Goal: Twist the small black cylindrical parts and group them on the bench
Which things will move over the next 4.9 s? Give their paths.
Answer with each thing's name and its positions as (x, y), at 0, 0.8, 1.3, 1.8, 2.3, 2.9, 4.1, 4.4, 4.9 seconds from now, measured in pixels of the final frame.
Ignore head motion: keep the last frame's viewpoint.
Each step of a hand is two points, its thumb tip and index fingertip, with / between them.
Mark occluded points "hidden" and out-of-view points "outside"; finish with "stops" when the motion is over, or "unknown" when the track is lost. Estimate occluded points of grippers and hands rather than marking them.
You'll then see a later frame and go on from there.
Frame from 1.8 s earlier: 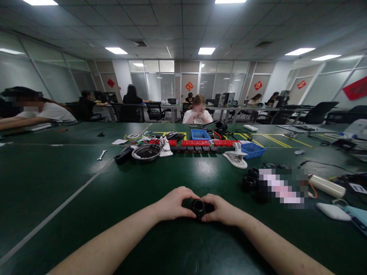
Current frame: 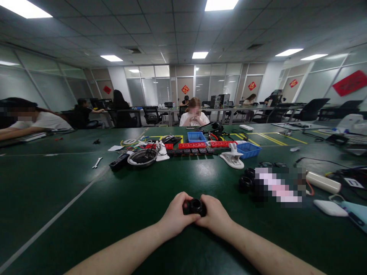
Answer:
black threaded cylindrical body: (196, 206) (196, 208) (196, 208) (192, 207) (186, 199) (128, 183) (95, 189) stops
black ring nut: (196, 209) (197, 210) (196, 211) (208, 195) (205, 201) (205, 200) (205, 204) (179, 198) (73, 179)
left hand: (197, 217)/(193, 204) (198, 220)/(200, 199) (199, 225)/(197, 203) (197, 218)/(194, 205) (191, 208)/(188, 197) (136, 185)/(127, 182) (216, 220)/(214, 199) (183, 206)/(186, 194) (72, 174)/(66, 171)
right hand: (196, 219)/(201, 210) (200, 224)/(192, 207) (194, 222)/(193, 200) (204, 202)/(206, 185) (205, 205)/(204, 192) (203, 206)/(202, 194) (215, 190)/(214, 182) (213, 192)/(210, 187) (208, 194)/(205, 190)

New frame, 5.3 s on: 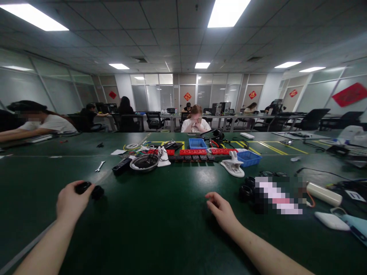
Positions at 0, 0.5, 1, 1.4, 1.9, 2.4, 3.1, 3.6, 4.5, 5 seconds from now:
black ring nut: (83, 189) (93, 189) (99, 188) (98, 188) stops
black cylindrical fitting with nut: (250, 183) (250, 183) (250, 183) (250, 183) (250, 183) (250, 183) (250, 183) (246, 180) (194, 207) (195, 205)
left hand: (90, 183)/(82, 183) (98, 187)/(92, 182) (106, 186)/(103, 181) (105, 186)/(101, 181) (104, 187)/(101, 182) (90, 183)/(92, 178) (159, 208)/(156, 184) (159, 208)/(159, 188) (184, 210)/(181, 181) (194, 222)/(196, 197)
right hand: (208, 202)/(205, 199) (207, 204)/(204, 204) (205, 207)/(203, 207) (205, 208)/(203, 208) (204, 209)/(202, 211) (212, 196)/(216, 216) (256, 170)/(261, 174) (241, 177)/(244, 169) (207, 195)/(204, 182) (201, 222)/(194, 198)

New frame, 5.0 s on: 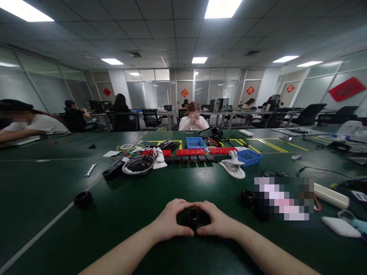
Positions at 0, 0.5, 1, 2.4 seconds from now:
left hand: (193, 237)/(194, 206) (196, 231)/(197, 213) (196, 227)/(193, 213) (199, 240)/(199, 215)
right hand: (200, 236)/(192, 206) (197, 235)/(193, 220) (192, 229)/(199, 218) (196, 240)/(195, 225)

